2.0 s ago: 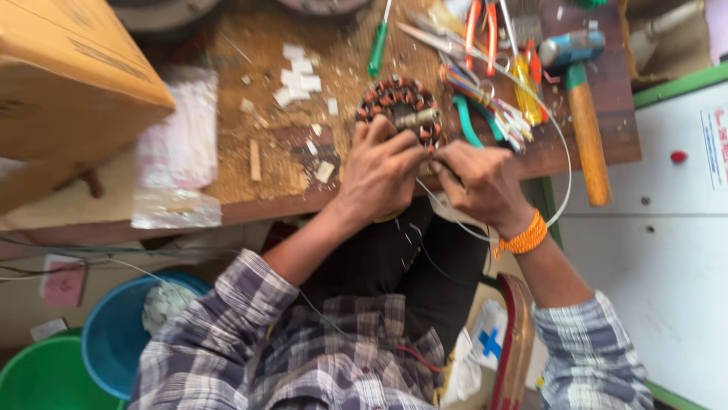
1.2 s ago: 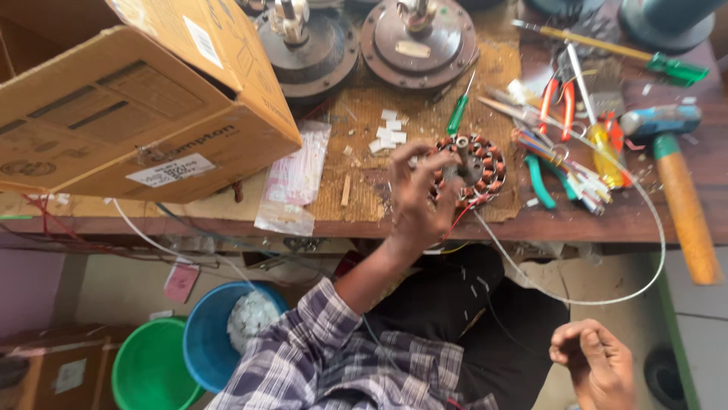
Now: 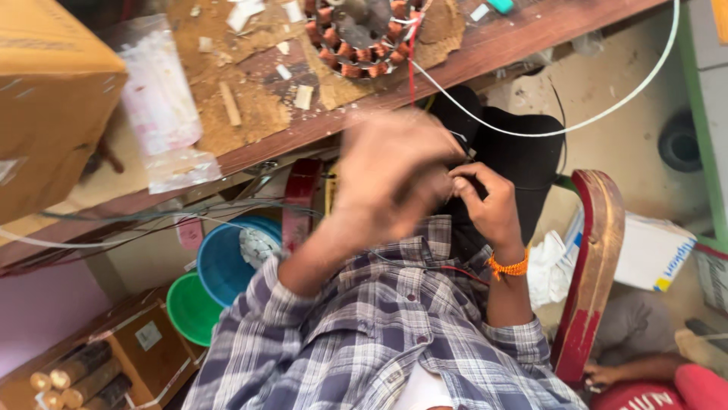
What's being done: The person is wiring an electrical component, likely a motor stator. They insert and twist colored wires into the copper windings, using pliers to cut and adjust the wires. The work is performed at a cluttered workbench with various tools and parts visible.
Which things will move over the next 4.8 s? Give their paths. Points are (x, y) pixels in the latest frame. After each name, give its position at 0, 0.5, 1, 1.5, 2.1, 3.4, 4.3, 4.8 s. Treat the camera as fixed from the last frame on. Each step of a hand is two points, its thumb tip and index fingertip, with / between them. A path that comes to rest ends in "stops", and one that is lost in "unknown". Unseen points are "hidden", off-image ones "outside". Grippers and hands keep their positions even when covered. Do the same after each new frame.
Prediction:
yellow lead wire: (430, 102) (430, 102) (430, 102) (430, 102) (430, 102) (430, 102) (407, 161) (438, 144)
blue lead wire with white sleeve: hidden hidden hidden hidden hidden hidden (347, 149) (337, 130)
left hand: (445, 191)/(442, 161) outside (472, 398)/outside outside (514, 396)/(528, 385) (471, 303)/(480, 261) (358, 148)/(354, 138) (414, 167)/(413, 139)
right hand: (459, 178)/(455, 174) (667, 186)/(658, 182) (626, 178)/(611, 176) (636, 169)/(627, 173) (660, 176)/(646, 174) (466, 140)/(469, 120) (433, 171)/(438, 170) (442, 145)/(447, 145)

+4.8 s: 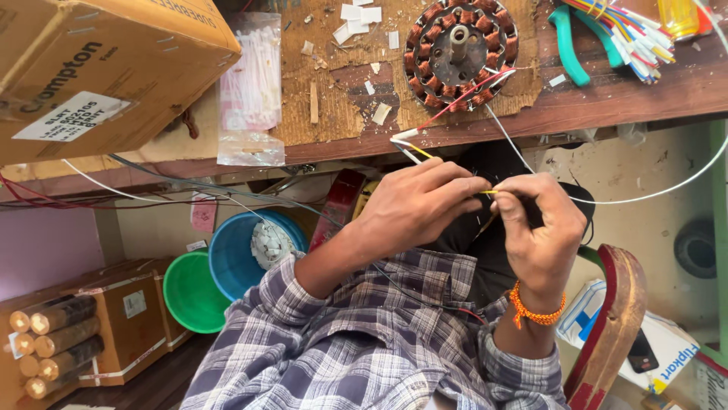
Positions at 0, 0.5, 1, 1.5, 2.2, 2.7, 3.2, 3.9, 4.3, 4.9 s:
yellow lead wire: (487, 192) (415, 50) (426, 53) (466, 82) (503, 92) (507, 93) (512, 95) (507, 88) stops
blue lead wire with white sleeve: (411, 157) (413, 177) (441, 171) (430, 191) (453, 162) stops
left hand: (475, 207)/(483, 183) (403, 60)/(408, 63) (409, 60)/(418, 65) (441, 96)/(440, 86) (490, 90)/(497, 76) (497, 93)/(494, 82) (508, 99)/(506, 84) (510, 92)/(512, 79) (511, 90)/(517, 75) (512, 90)/(517, 76)
right hand: (501, 194)/(504, 195) (525, 148)/(526, 149) (499, 84)/(504, 53) (513, 83)/(521, 81) (537, 113)/(543, 102) (540, 100)/(553, 96) (546, 85)/(561, 83) (550, 84)/(565, 86) (554, 76)/(568, 78) (556, 60)/(562, 62)

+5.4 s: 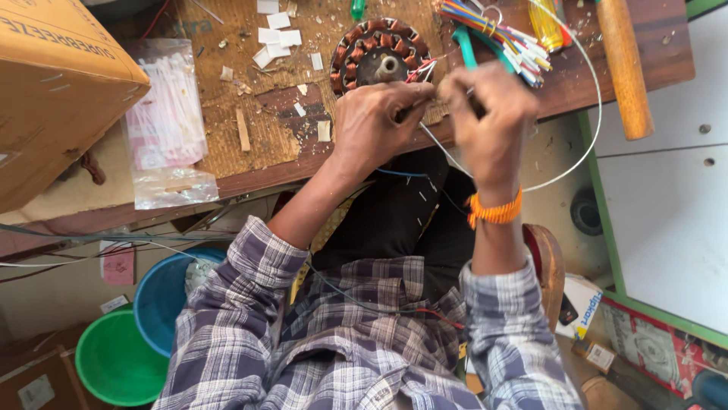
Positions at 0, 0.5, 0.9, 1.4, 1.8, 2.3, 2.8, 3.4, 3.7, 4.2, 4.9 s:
yellow lead wire: (424, 100) (413, 97) (401, 102) (398, 101) (396, 102) (397, 105) (401, 103) (382, 108) (384, 107) (386, 107) (394, 102)
left hand: (430, 100)/(431, 85) (422, 102)/(424, 84) (410, 106)/(415, 88) (406, 105)/(411, 86) (404, 106)/(407, 86) (402, 110)/(408, 88) (407, 110)/(409, 92) (400, 106)/(403, 92) (401, 103)/(403, 90) (403, 101)/(405, 86) (412, 99)/(403, 89)
right hand: (445, 87)/(452, 82) (442, 79)/(451, 77) (432, 88)/(437, 90) (422, 88)/(427, 92) (421, 89)/(427, 92) (411, 109)/(419, 109) (427, 86)/(431, 85) (412, 88)/(420, 89) (418, 89)/(424, 86) (428, 76)/(430, 73) (426, 91)/(422, 90)

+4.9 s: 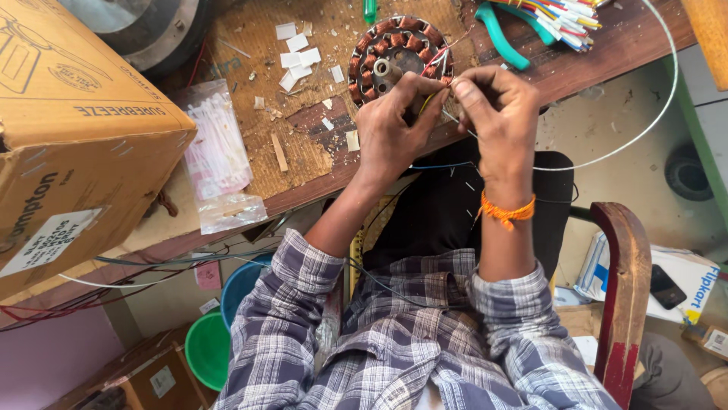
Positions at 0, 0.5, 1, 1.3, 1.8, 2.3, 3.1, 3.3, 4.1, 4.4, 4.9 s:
round motor stator with copper windings: (399, 59) (398, 59) (398, 59) (398, 60) (398, 63) (397, 64) (398, 64) (398, 65) (400, 69) (395, 70) (383, 70)
left hand: (446, 94)/(435, 86) (438, 90)/(425, 88) (436, 92)/(422, 91) (438, 93)/(424, 93) (440, 97)/(426, 95) (436, 94)/(426, 93) (441, 93)/(434, 86) (440, 93)/(435, 79) (441, 96)/(434, 81) (430, 94)/(426, 83) (392, 77)/(393, 69)
right hand: (460, 83)/(457, 82) (460, 91)/(459, 98) (451, 82)/(445, 80) (452, 83)/(448, 86) (452, 86)/(448, 90) (456, 91)/(448, 93) (462, 76)/(470, 78) (459, 90)/(471, 80) (490, 93)/(480, 97) (605, 192)/(570, 183) outside

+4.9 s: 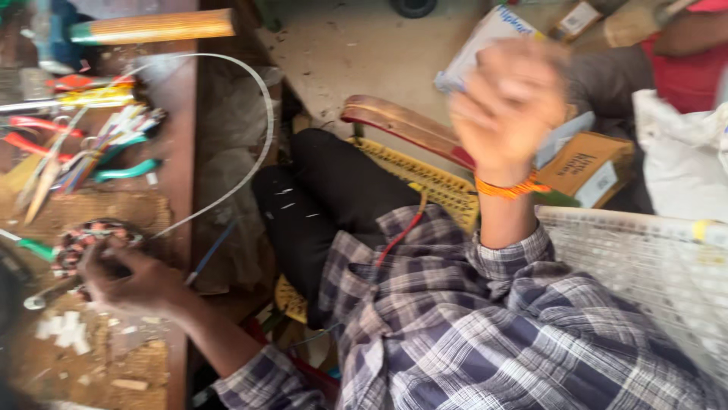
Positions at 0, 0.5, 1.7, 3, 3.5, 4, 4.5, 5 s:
round motor stator with copper windings: (96, 251) (120, 255) (114, 252) hidden hidden (115, 224) (79, 247) (73, 243)
left hand: (109, 245)/(101, 241) (123, 248)/(112, 247) (115, 242)/(103, 240) unknown
right hand: (549, 83)/(554, 105) outside (363, 346)/(337, 331) (352, 261)/(334, 240) (340, 262)/(327, 242) (341, 247)/(329, 226) (230, 178)/(228, 157) (120, 194)/(94, 201)

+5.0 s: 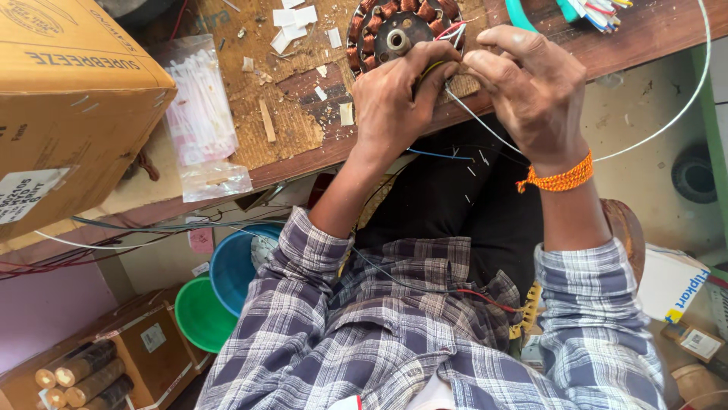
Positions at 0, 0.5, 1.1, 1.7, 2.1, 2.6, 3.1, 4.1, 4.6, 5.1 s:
yellow lead wire: (433, 67) (425, 69) (432, 72) (435, 69) (428, 70) (447, 65) (436, 66) (457, 66) stops
left hand: (454, 66)/(450, 51) (449, 66)/(443, 51) (448, 69)/(444, 55) (447, 69)/(444, 55) (448, 66)/(443, 52) (448, 64)/(443, 52) (447, 64)/(442, 54) (447, 68)/(436, 55) (442, 70)/(435, 55) (442, 73)/(435, 61)
right hand: (477, 64)/(475, 57) (449, 62)/(459, 61) (439, 72)/(455, 57) (452, 71)/(474, 47) (461, 61)/(467, 55) (467, 56)/(464, 70) (460, 63)/(454, 57) (468, 57)/(471, 72) (457, 58)/(465, 53) (455, 64)/(467, 53)

